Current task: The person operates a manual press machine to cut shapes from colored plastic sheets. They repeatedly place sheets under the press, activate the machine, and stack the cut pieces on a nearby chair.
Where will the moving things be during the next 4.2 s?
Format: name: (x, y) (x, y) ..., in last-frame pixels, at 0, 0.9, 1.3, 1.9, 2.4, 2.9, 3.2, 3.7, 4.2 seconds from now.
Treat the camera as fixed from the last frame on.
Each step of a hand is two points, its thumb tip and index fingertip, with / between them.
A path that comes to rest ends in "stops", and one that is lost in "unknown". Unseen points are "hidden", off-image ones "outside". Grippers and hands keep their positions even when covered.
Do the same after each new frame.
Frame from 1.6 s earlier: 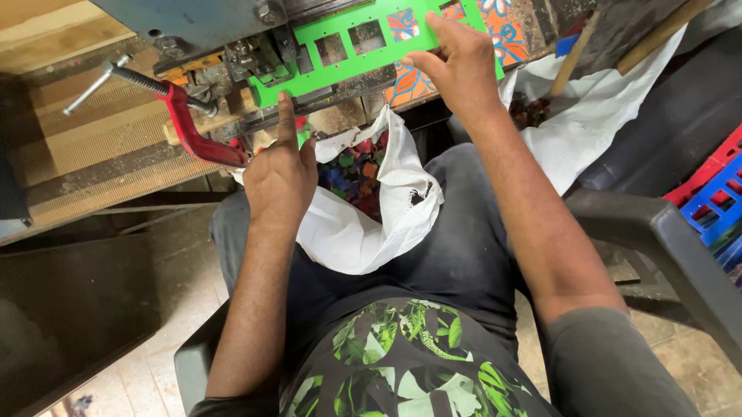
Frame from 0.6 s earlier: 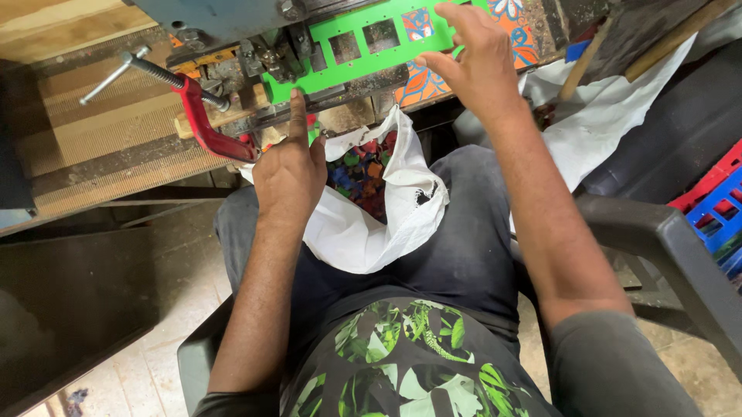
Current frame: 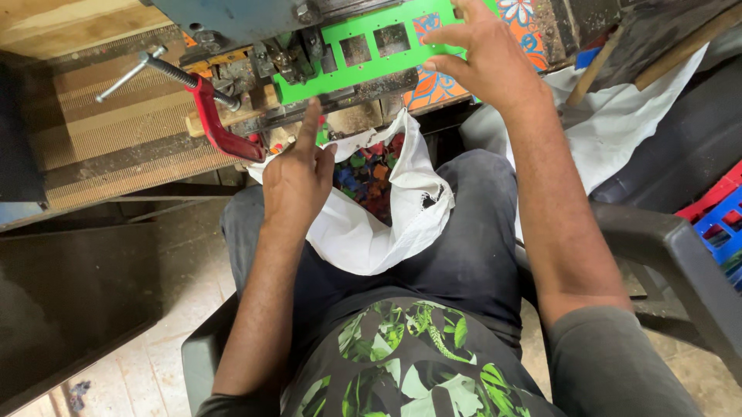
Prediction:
green plastic sheet with cutouts: (380, 51) (377, 51) (400, 68) outside outside outside stops
green plastic sheet with cutouts: hidden (501, 66) (501, 66) (501, 66) (501, 66) (501, 66) (483, 25) (477, 53) (425, 66)
left hand: (331, 151)/(308, 101) (337, 189)/(330, 163) (341, 190)/(335, 163) (355, 182)/(351, 165) (344, 186)/(338, 169) (349, 196)/(349, 175) (353, 198)/(351, 177) (397, 163)/(396, 143) (375, 83)/(398, 95)
right hand: (430, 68)/(430, 39) (426, 73)/(434, 42) (463, 90)/(466, 62) outside outside (566, 125)/(604, 103) (470, 67)/(512, 42) (524, 130)/(541, 99) (486, 94)/(499, 64)

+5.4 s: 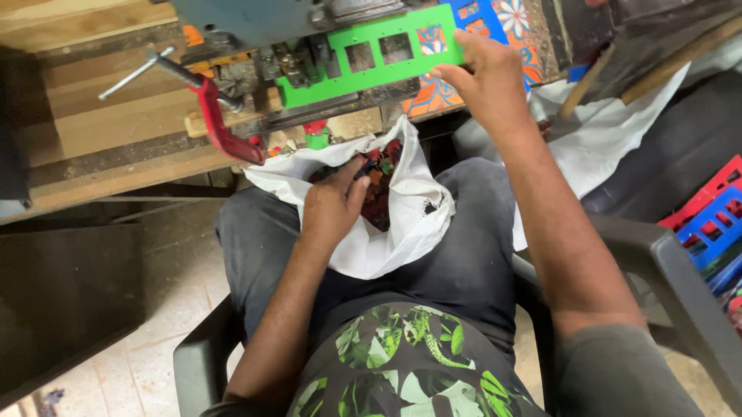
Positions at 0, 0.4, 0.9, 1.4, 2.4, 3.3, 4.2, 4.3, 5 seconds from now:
green plastic sheet with cutouts: (371, 56) (382, 54) (402, 46) (395, 51) (722, 202) hidden hidden hidden hidden
blue plastic sheet with cutouts: (481, 21) (481, 21) (481, 21) (481, 21) (481, 21) (481, 21) (483, 126) (493, 133) (432, 78)
left hand: (366, 180)/(359, 160) (370, 182)/(366, 167) (369, 166)/(364, 149) (366, 163)/(362, 143) (498, 161)/(510, 148) (383, 189)/(387, 173) (438, 121)/(445, 124) (445, 121)/(449, 134) (387, 90)/(404, 91)
right hand: (436, 71)/(453, 38) (454, 66)/(459, 35) (467, 62)/(458, 34) (462, 64)/(456, 36) (689, 282)/(726, 283) (527, 146)/(556, 125) (523, 194)/(537, 171) (534, 200)/(547, 177) (501, 110)/(509, 82)

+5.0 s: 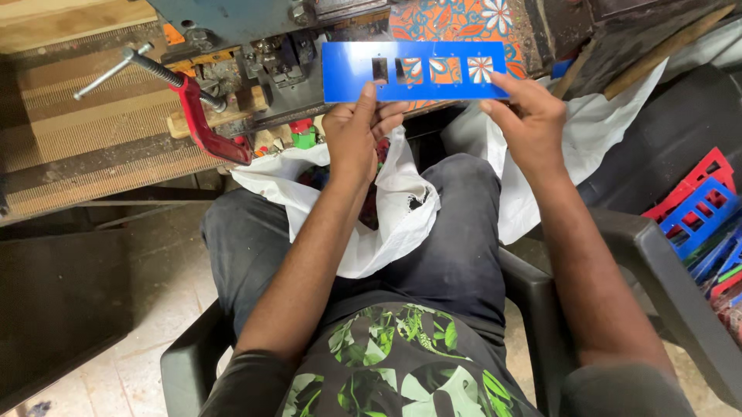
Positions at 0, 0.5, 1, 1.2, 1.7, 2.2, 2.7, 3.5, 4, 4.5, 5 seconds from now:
blue plastic sheet with cutouts: (414, 72) (394, 49) (401, 48) (400, 49) (400, 50) (400, 50) (361, 59) (344, 58) (346, 57) (387, 50) (351, 55)
left hand: (369, 85)/(387, 86) (359, 130)/(333, 87) (364, 142)/(331, 89) (365, 142)/(330, 87) (366, 143)/(330, 86) (364, 143)/(331, 85) (336, 149)/(291, 94) (317, 152)/(275, 103) (318, 154)/(274, 104) (298, 163)/(286, 176) (318, 156)/(277, 113)
right hand: (484, 104)/(491, 76) (457, 66)/(468, 35) (460, 60)/(472, 30) (458, 59)/(469, 40) (460, 60)/(471, 40) (459, 60)/(469, 39) (423, 69)/(441, 28) (399, 71)/(430, 32) (398, 73)/(429, 31) (389, 75)/(412, 34) (396, 70)/(392, 34)

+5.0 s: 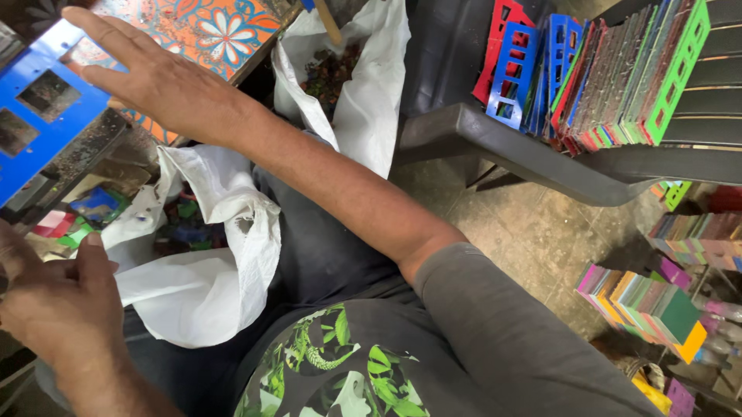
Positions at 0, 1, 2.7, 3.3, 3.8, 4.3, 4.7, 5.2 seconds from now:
blue plastic sheet with cutouts: (32, 116) (137, 105) hidden hidden hidden hidden (660, 87) (660, 87)
left hand: (95, 243)/outside (112, 256)/(59, 239) (309, 172)/(306, 158) (310, 189)/(306, 173) (306, 174)/(303, 162) (304, 165)/(303, 156) (306, 158)/(304, 152) (317, 151)/(300, 146)
right hand: (118, 97)/(64, 64) (249, 98)/(252, 88) outside unknown

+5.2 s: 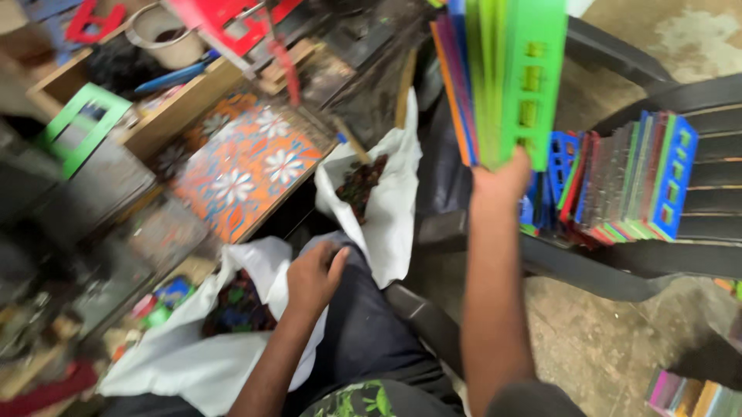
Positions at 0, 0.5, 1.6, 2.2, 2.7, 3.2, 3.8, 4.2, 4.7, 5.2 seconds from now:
stack of colored plastic sheets: (504, 81) (313, 208) (226, 154) (218, 158) stops
green plastic sheet with cutouts: hidden hidden hidden (250, 142) (245, 229) (205, 201) (205, 190) (192, 199) (189, 200) (162, 222)
left hand: (348, 252)/(335, 247) (303, 225)/(309, 219) (227, 147)/(195, 136) (246, 205)/(254, 196) (231, 235)/(252, 225) (199, 236)/(227, 228) (191, 298)/(139, 285) (189, 294)/(132, 280) (180, 294)/(129, 280) (176, 308)/(104, 305)
right hand: (519, 138)/(513, 117) (379, 229)/(380, 216) (278, 169)/(309, 132) (285, 196)/(296, 132) (309, 254)/(304, 222) (260, 191)/(253, 165) (257, 177)/(257, 140) (257, 176)/(257, 139) (256, 176)/(251, 140) (223, 199)/(220, 165)

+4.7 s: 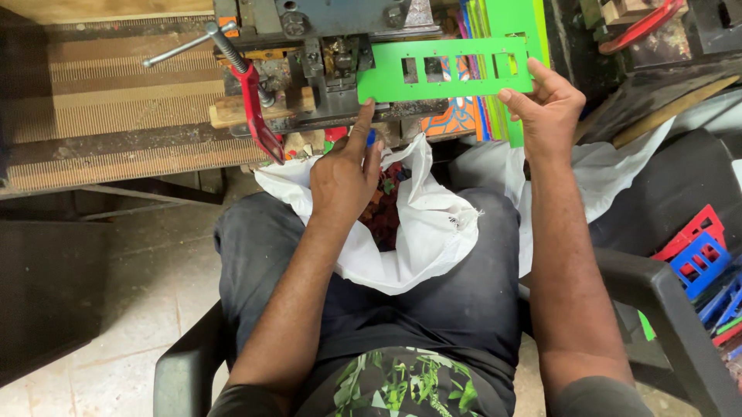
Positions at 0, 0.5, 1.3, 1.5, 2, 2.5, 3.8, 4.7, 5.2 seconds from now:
green plastic sheet with cutouts: (444, 70) (405, 72) (392, 77) (402, 75) (398, 74) (396, 75) (672, 219) (691, 232) (691, 232)
left hand: (379, 145)/(365, 100) (359, 154)/(321, 107) (353, 155)/(332, 145) (353, 149)/(319, 105) (363, 148)/(317, 106) (361, 147)/(319, 106) (318, 159)/(323, 166) (364, 162)/(357, 145) (382, 163)/(376, 140)
right hand: (504, 92)/(526, 57) (461, 91)/(483, 59) (448, 91)/(475, 57) (453, 91)/(479, 48) (452, 96)/(457, 67) (454, 99)/(456, 75) (675, 292)/(681, 281) (566, 135)/(609, 123) (512, 108)/(556, 85)

